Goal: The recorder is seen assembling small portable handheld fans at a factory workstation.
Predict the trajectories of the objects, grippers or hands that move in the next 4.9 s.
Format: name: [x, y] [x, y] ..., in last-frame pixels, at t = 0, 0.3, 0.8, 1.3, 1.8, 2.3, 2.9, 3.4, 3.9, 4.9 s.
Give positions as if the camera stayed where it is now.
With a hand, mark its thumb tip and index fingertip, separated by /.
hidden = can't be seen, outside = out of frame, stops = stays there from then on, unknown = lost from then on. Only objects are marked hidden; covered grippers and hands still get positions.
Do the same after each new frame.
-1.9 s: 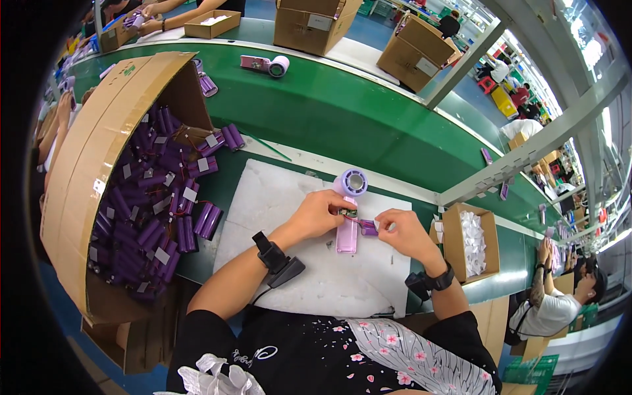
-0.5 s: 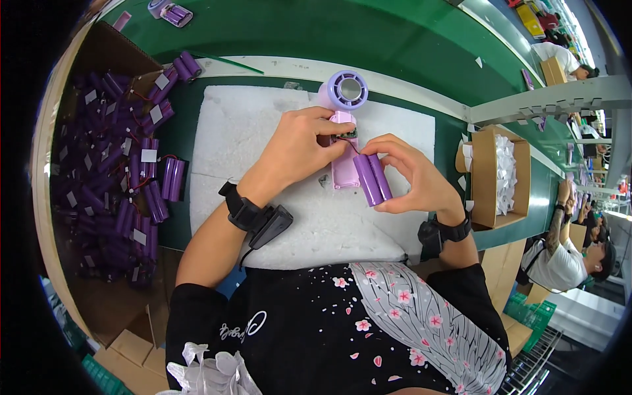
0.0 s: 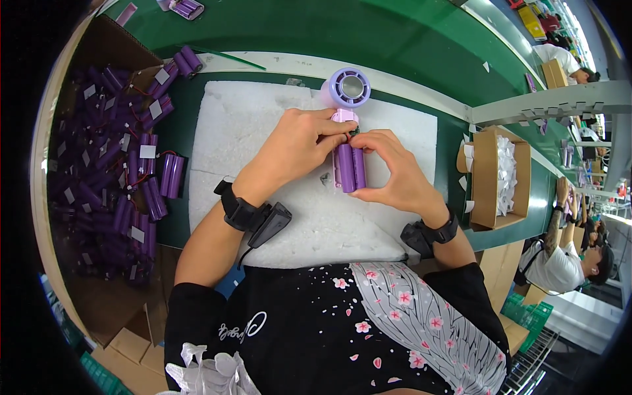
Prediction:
lilac handheld fan with open handle: [346, 122] [349, 121] [354, 119] [351, 122] [360, 111] [368, 139] [387, 84] [491, 65] stops
purple two-cell battery pack: [351, 167] [350, 165] [350, 159] [351, 157] [359, 148] [367, 180] [380, 115] [468, 53] stops
lilac handheld fan with open handle: outside outside outside outside outside outside outside outside outside [361, 160]
purple two-cell battery pack: [188, 60] [188, 60] [188, 60] [188, 60] [188, 60] [188, 60] [188, 60] [191, 66] [213, 47] [363, 141]
left hand: [336, 137]/[352, 123] [334, 139]/[352, 123] [335, 136]/[355, 121] [336, 157]/[352, 123] [329, 157]/[344, 119] [343, 169]/[353, 133] [302, 92]/[297, 66] [234, 75]/[215, 60] [235, 50]/[223, 37] [345, 129]/[371, 111]
right hand: [355, 193]/[353, 144] [351, 195]/[351, 155] [353, 185]/[367, 171] [351, 185]/[371, 172] [340, 177]/[353, 143] [350, 155]/[357, 144] [380, 132]/[389, 102] [363, 0]/outside outside [396, 135]/[391, 117]

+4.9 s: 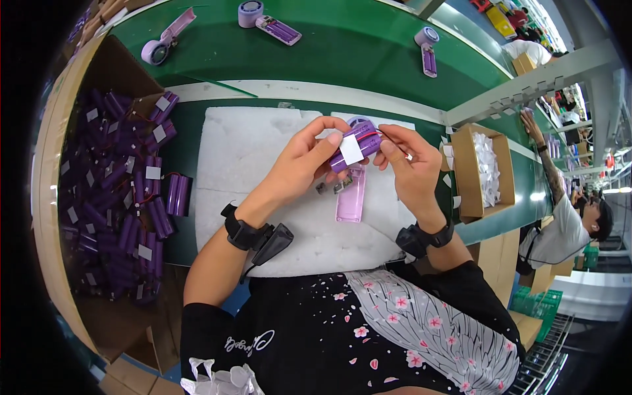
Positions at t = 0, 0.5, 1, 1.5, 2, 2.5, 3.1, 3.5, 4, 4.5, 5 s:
lilac handheld fan with open handle: [354, 172] [354, 172] [354, 172] [351, 165] [353, 159] [353, 163] stops
purple two-cell battery pack: [354, 146] [355, 142] [385, 149] [379, 164] [379, 165] [380, 171] [376, 176] [374, 178] [371, 181] [374, 175] [375, 174]
left hand: [337, 143]/[357, 126] [330, 153]/[344, 132] [350, 176]/[359, 145] [324, 185]/[330, 169] [323, 177]/[340, 166] [333, 180]/[338, 171] [333, 173]/[333, 172] [330, 176]/[334, 165] [330, 174]/[341, 151] [324, 176]/[345, 154] [329, 170]/[340, 154]
right hand: [381, 144]/[375, 129] [385, 151]/[381, 143] [408, 136]/[394, 136] [350, 177]/[357, 160] [351, 170]/[356, 153] [350, 176]/[353, 167] [350, 178]/[349, 171] [348, 180]/[347, 173] [345, 184]/[345, 178] [346, 176]/[347, 164] [348, 172]/[352, 150]

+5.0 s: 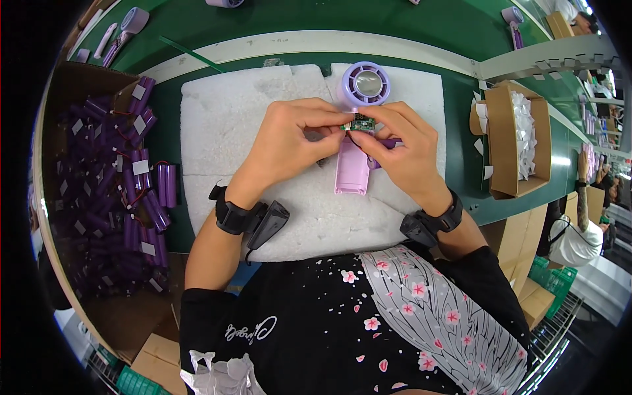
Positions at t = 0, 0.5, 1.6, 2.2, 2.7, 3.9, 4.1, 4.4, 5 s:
left hand: [335, 136]/[348, 116] [335, 138]/[349, 119] [342, 147]/[351, 122] [350, 147]/[358, 119] [353, 137]/[366, 117] [338, 136]/[358, 118] [338, 138]/[359, 118] [344, 136]/[364, 120] [338, 131]/[361, 112]
right hand: [358, 136]/[361, 111] [358, 133]/[363, 112] [365, 139]/[369, 127] [371, 138]/[374, 126] [371, 134]/[380, 123] [398, 160]/[400, 156] [400, 154]/[402, 149] [405, 156]/[404, 150] [420, 143]/[420, 136]

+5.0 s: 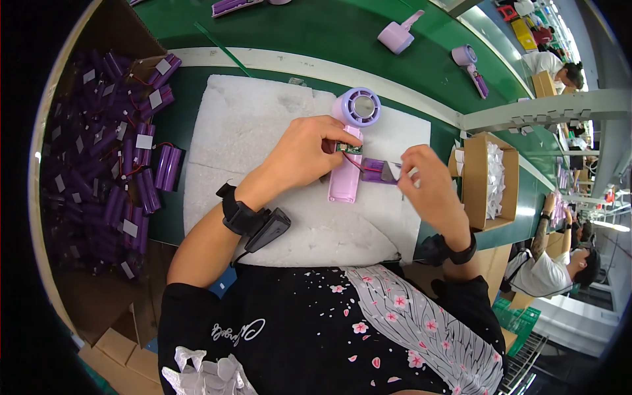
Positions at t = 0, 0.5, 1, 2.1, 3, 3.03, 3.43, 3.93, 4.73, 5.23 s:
lilac handheld fan with open handle: [351, 145] [349, 142] [345, 133] [347, 139] [350, 136] [349, 136] [350, 135] [351, 133] [349, 142] [393, 101]
purple two-cell battery pack: [381, 172] [382, 167] [382, 167] [382, 190] [354, 179] [354, 179] [354, 175] [350, 170] [345, 176] [382, 123]
lilac handheld fan with open handle: [401, 33] [411, 35] [453, 142] [453, 149] stops
left hand: [334, 155]/[357, 142] [337, 151]/[359, 137] [341, 146]/[364, 132] [349, 152]/[365, 134] [348, 151]/[365, 137] [348, 151]/[365, 137] [348, 150]/[364, 136] [344, 165]/[362, 137] [340, 173]/[357, 140] [347, 143]/[358, 111]
right hand: [403, 177]/[405, 170] [397, 53]/[413, 28] [451, 182]/[453, 149] [387, 223]/[376, 155] [358, 205]/[358, 165] [358, 205]/[358, 166] [361, 199]/[361, 169] [351, 199]/[365, 177] [355, 181]/[351, 159] [377, 144]/[396, 112]

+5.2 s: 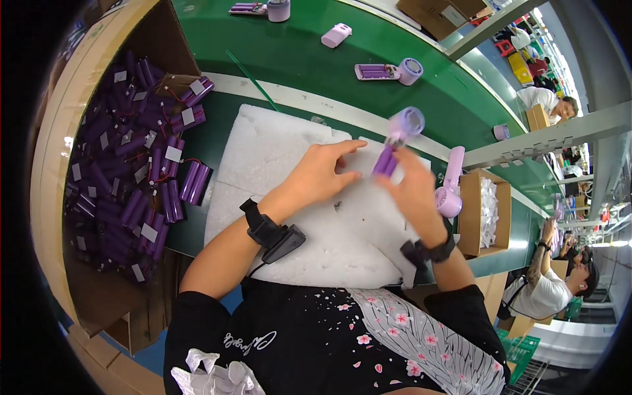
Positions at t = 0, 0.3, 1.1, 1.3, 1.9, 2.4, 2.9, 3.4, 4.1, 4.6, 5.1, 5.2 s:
lilac handheld fan with open handle: [397, 141] [468, 106] stops
purple two-cell battery pack: [386, 161] [458, 108] stops
lilac handheld fan with open handle: [450, 184] [452, 182] [370, 180] [361, 178] [355, 177] [359, 182] stops
purple two-cell battery pack: [188, 118] [188, 118] [176, 117] [167, 113] [407, 184] [379, 201] [375, 203] [376, 203] [396, 183] [392, 193] [388, 196] [387, 196]
left hand: [354, 178]/[365, 150] [354, 168]/[359, 147] [188, 124]/[197, 102] [176, 119]/[188, 99] [337, 196]/[350, 163] [338, 200]/[342, 185] [337, 199]/[349, 191] [341, 203]/[352, 197] [358, 203]/[353, 193] [353, 193]/[352, 192] [346, 197]/[355, 186] [345, 199]/[356, 182]
right hand: [381, 180]/[399, 151] [458, 157]/[474, 146] [377, 205]/[374, 205] [385, 189]/[383, 191] [377, 184]/[377, 176] [357, 198]/[369, 188] [355, 202]/[363, 192] [362, 202]/[367, 193] [368, 195]/[372, 178] [359, 203]/[365, 194] [358, 201]/[359, 191] [357, 202]/[358, 192]

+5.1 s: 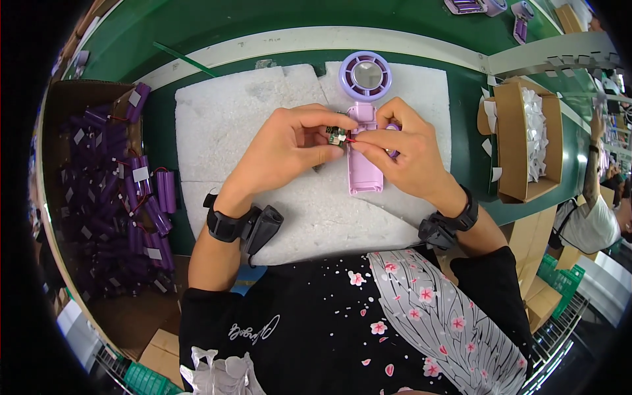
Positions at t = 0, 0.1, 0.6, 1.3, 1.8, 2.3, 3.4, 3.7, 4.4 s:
purple two-cell battery pack: [392, 139] [391, 139] [387, 140] [391, 138] [393, 140] [398, 137] [396, 142] [398, 139] [406, 141]
left hand: [341, 148]/[352, 130] [340, 151]/[351, 126] [332, 145]/[343, 121] [338, 142]/[350, 116] [341, 143]/[353, 124] [350, 142]/[359, 108] [348, 141]/[357, 112] [354, 136]/[367, 111] [343, 133]/[366, 115]
right hand: [361, 147]/[359, 135] [360, 149]/[358, 137] [358, 149]/[360, 140] [362, 138]/[369, 111] [364, 139]/[365, 113] [369, 133]/[373, 115] [370, 132]/[373, 119] [370, 131]/[377, 117] [409, 152]/[402, 129]

